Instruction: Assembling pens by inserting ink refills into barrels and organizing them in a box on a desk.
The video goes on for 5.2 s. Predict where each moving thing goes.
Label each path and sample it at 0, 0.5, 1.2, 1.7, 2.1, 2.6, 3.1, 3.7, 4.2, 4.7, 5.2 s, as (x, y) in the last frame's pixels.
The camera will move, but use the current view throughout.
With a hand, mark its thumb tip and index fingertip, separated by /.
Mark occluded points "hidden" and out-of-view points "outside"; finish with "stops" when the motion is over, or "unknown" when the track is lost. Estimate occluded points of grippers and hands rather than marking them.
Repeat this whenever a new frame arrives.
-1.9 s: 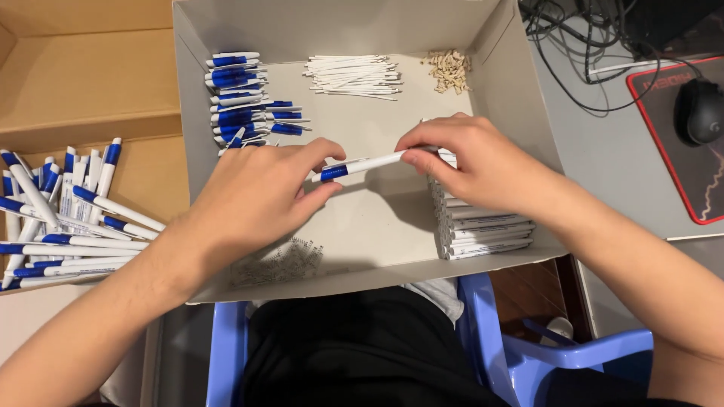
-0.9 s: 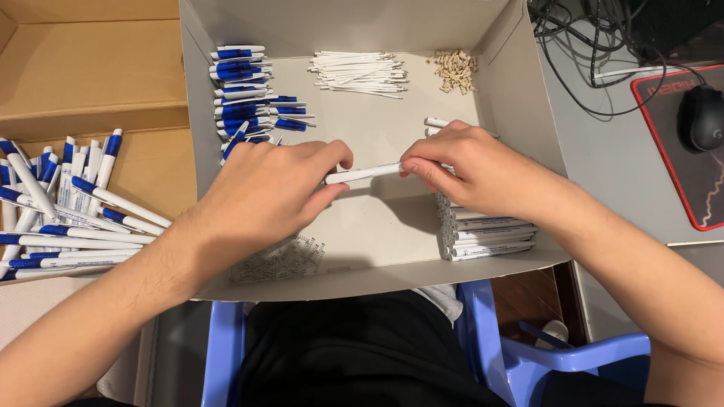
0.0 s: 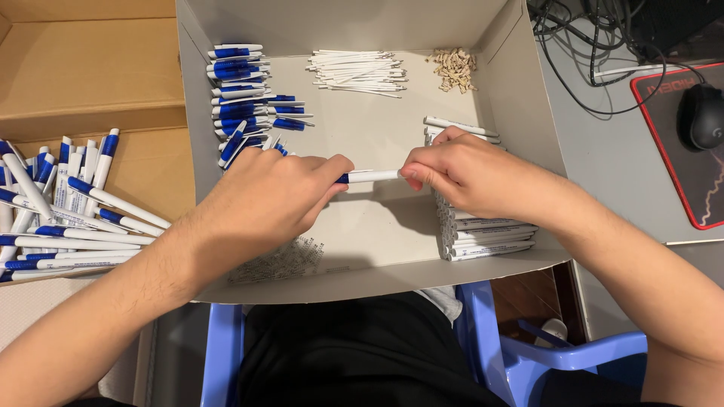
right hand: (409, 171)/(423, 197) (403, 178)/(406, 182) (404, 177)/(405, 185) (403, 173)/(425, 192) (402, 182)/(405, 178) (403, 187)/(409, 180) (403, 188)/(413, 180) (403, 176)/(409, 188) (402, 180)/(399, 182) (400, 184)/(396, 185) (405, 189)/(407, 182)

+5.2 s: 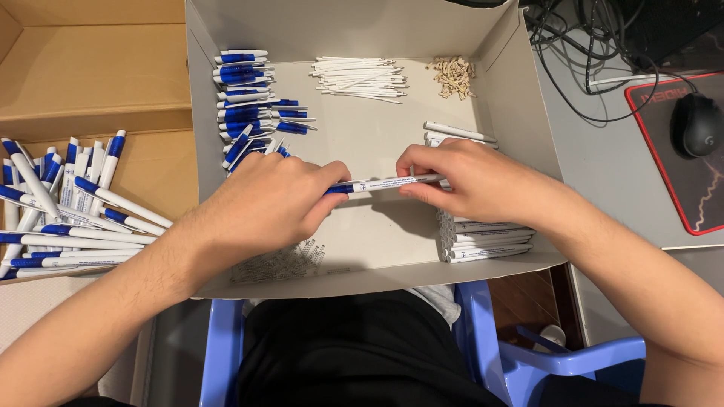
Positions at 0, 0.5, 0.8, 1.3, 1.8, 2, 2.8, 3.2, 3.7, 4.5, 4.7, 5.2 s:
white pen barrel: (397, 182) (393, 186) (399, 180) (408, 172) (423, 161) (426, 159) (450, 194) (440, 214) (442, 213) (475, 60) (467, 51) (464, 47)
blue pen top with white clip: (339, 189) (340, 190) (342, 188) (344, 183) (333, 174) (336, 171) (353, 161) (354, 172) (358, 177) (260, 111) hidden hidden
left hand: (339, 195)/(332, 187) (341, 197)/(331, 191) (342, 197)/(330, 191) (342, 190)/(330, 189) (333, 182)/(332, 167) (333, 182)/(335, 168) (348, 173)/(364, 147) (353, 181)/(348, 168) (347, 186)/(361, 158) (257, 120)/(256, 104) (251, 129)/(243, 117) (213, 124)/(221, 137)
right hand: (405, 192)/(408, 185) (403, 188)/(406, 196) (403, 187)/(406, 186) (409, 180)/(393, 170) (426, 170)/(411, 168) (431, 167)/(416, 168) (414, 164)/(377, 193) (408, 188)/(360, 182) (392, 192)/(373, 199) (447, 73)/(442, 82) (473, 66)/(463, 78) (450, 62)/(461, 70)

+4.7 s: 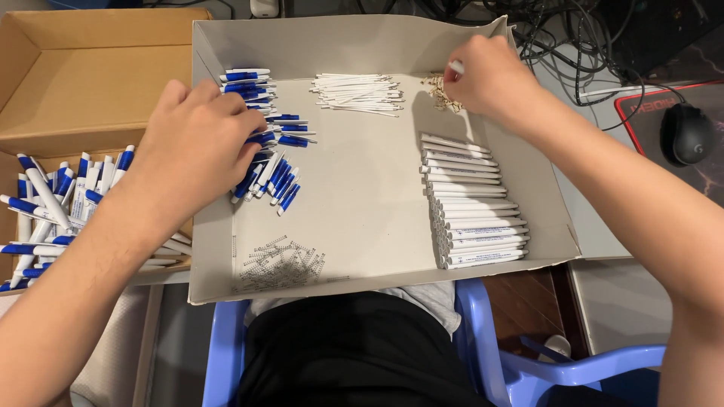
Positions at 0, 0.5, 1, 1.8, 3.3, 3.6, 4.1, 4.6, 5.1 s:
white pen barrel: (458, 68) (456, 64) (432, 104) (376, 200) (481, 207) hidden hidden hidden hidden
white ink refill: hidden hidden hidden (348, 203) (318, 223) (319, 224) (334, 220) (331, 231) (336, 226)
small metal spring: hidden hidden hidden hidden (352, 211) (353, 213) (363, 210) (360, 222) (378, 214)
left hand: (252, 144)/(245, 133) (217, 140)/(224, 152) (206, 142)/(223, 149) (347, 210)/(343, 218) (310, 231)/(314, 229) (312, 231)/(316, 227) (326, 228)/(325, 224) (331, 233)/(331, 225) (326, 231)/(326, 230)
right hand: (465, 82)/(456, 93) (443, 78)/(454, 86) (438, 92)/(413, 94) (374, 214)/(363, 200) (457, 220)/(464, 221) (452, 211)/(461, 213) (378, 203)/(383, 233) (373, 217)/(381, 236) (381, 218)/(394, 218)

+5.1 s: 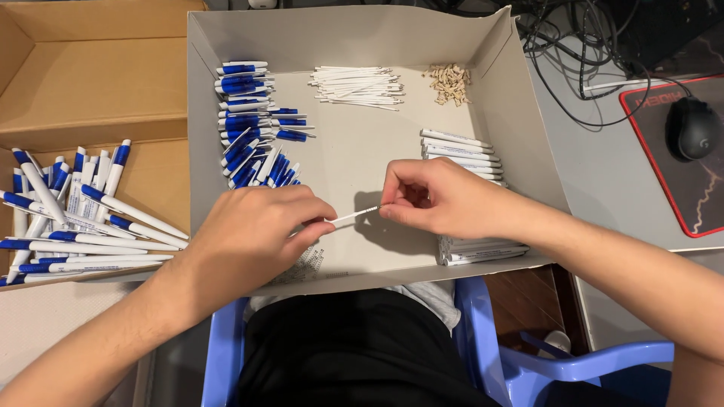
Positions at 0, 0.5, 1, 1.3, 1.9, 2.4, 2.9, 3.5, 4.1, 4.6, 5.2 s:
white ink refill: (336, 220) (327, 204) (347, 214) (357, 196) (366, 117) (371, 75) hidden hidden hidden hidden hidden
small metal spring: (379, 208) (379, 202) (356, 225) (353, 212) hidden hidden hidden hidden hidden hidden hidden
white pen barrel: (111, 187) (111, 187) (111, 187) (111, 187) (111, 187) (111, 187) (111, 187) (99, 181) (88, 175) (232, 94) (391, 175)
blue pen top with white clip: (122, 153) (122, 153) (122, 153) (122, 153) (122, 153) (122, 153) (122, 153) (122, 152) (72, 121) (113, 106) (332, 180)
left hand: (326, 225)/(326, 225) (308, 208)/(313, 213) (335, 215)/(329, 219) (347, 215)/(341, 200) (252, 233)/(251, 257) (221, 253)/(224, 275) (102, 145)/(109, 128) (128, 166)/(107, 151) (81, 132)/(76, 97) (154, 110)/(165, 106) (336, 188)/(331, 179)
right hand: (382, 213)/(395, 213) (395, 205)/(398, 211) (368, 234)/(370, 225) (364, 218)/(369, 212) (396, 130)/(397, 125) (387, 96)/(395, 96) (412, 132)/(409, 119) (425, 163)/(415, 164) (425, 159)/(416, 161) (410, 146)/(395, 129) (400, 181)/(392, 173)

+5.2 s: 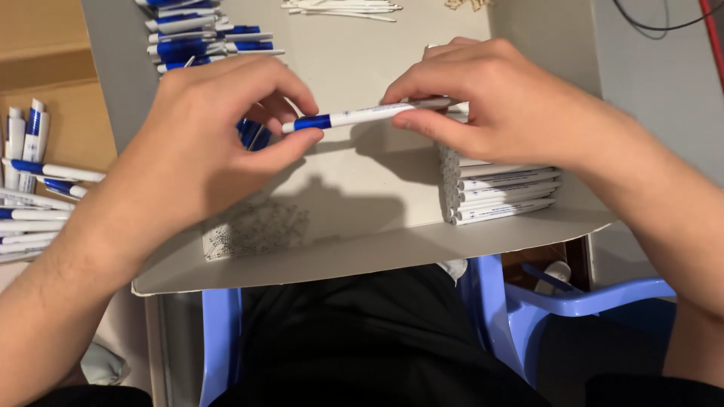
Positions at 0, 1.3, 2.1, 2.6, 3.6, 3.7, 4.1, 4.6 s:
white pen barrel: (387, 112) (397, 148) (389, 147) (389, 149) (390, 155) stops
blue pen top with white clip: (308, 123) (329, 156) (325, 160) stops
left hand: (313, 134)/(304, 123) (329, 169)/(324, 158) (322, 170)/(327, 158) stops
right hand: (399, 121)/(388, 109) (421, 142)/(426, 167) (409, 152)/(409, 144) (407, 155)/(413, 149) (407, 162)/(414, 152) (405, 164)/(412, 144) (407, 161)/(416, 155) (406, 165)/(411, 153)

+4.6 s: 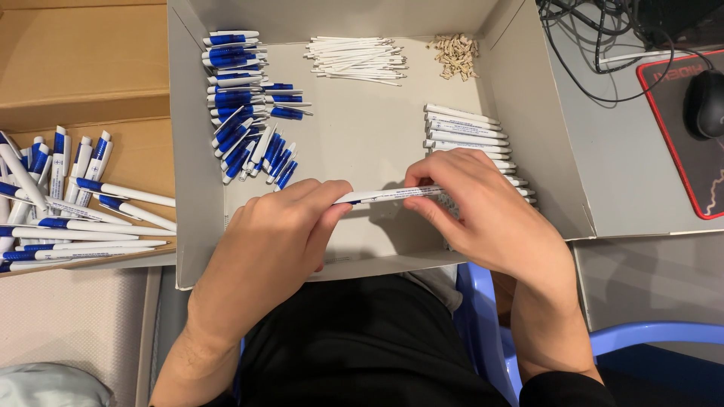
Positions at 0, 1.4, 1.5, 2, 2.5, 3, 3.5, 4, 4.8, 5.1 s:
white pen barrel: (396, 193) (397, 196) (395, 198) (396, 198) (397, 200) (414, 190) (422, 182) (429, 182) (453, 216) (450, 212)
blue pen top with white clip: (345, 199) (345, 201) (345, 202) (347, 203) (348, 205) (346, 198) (343, 195) (339, 182) (360, 185) (368, 180)
left hand: (340, 208)/(344, 197) (341, 209)/(343, 200) (342, 210)/(344, 201) (344, 212)/(345, 201) (345, 212)/(347, 206) (338, 209)/(338, 200) (336, 207)/(337, 199) (339, 199)/(340, 180) (342, 186)/(344, 177) (336, 175)/(358, 171)
right hand: (408, 202)/(412, 193) (406, 205)/(400, 185) (410, 198)/(407, 207) (406, 203)/(402, 203) (406, 206)/(406, 203) (411, 201)/(413, 189) (422, 191)/(406, 179) (421, 195)/(412, 182) (405, 176)/(348, 193) (394, 174)/(368, 205)

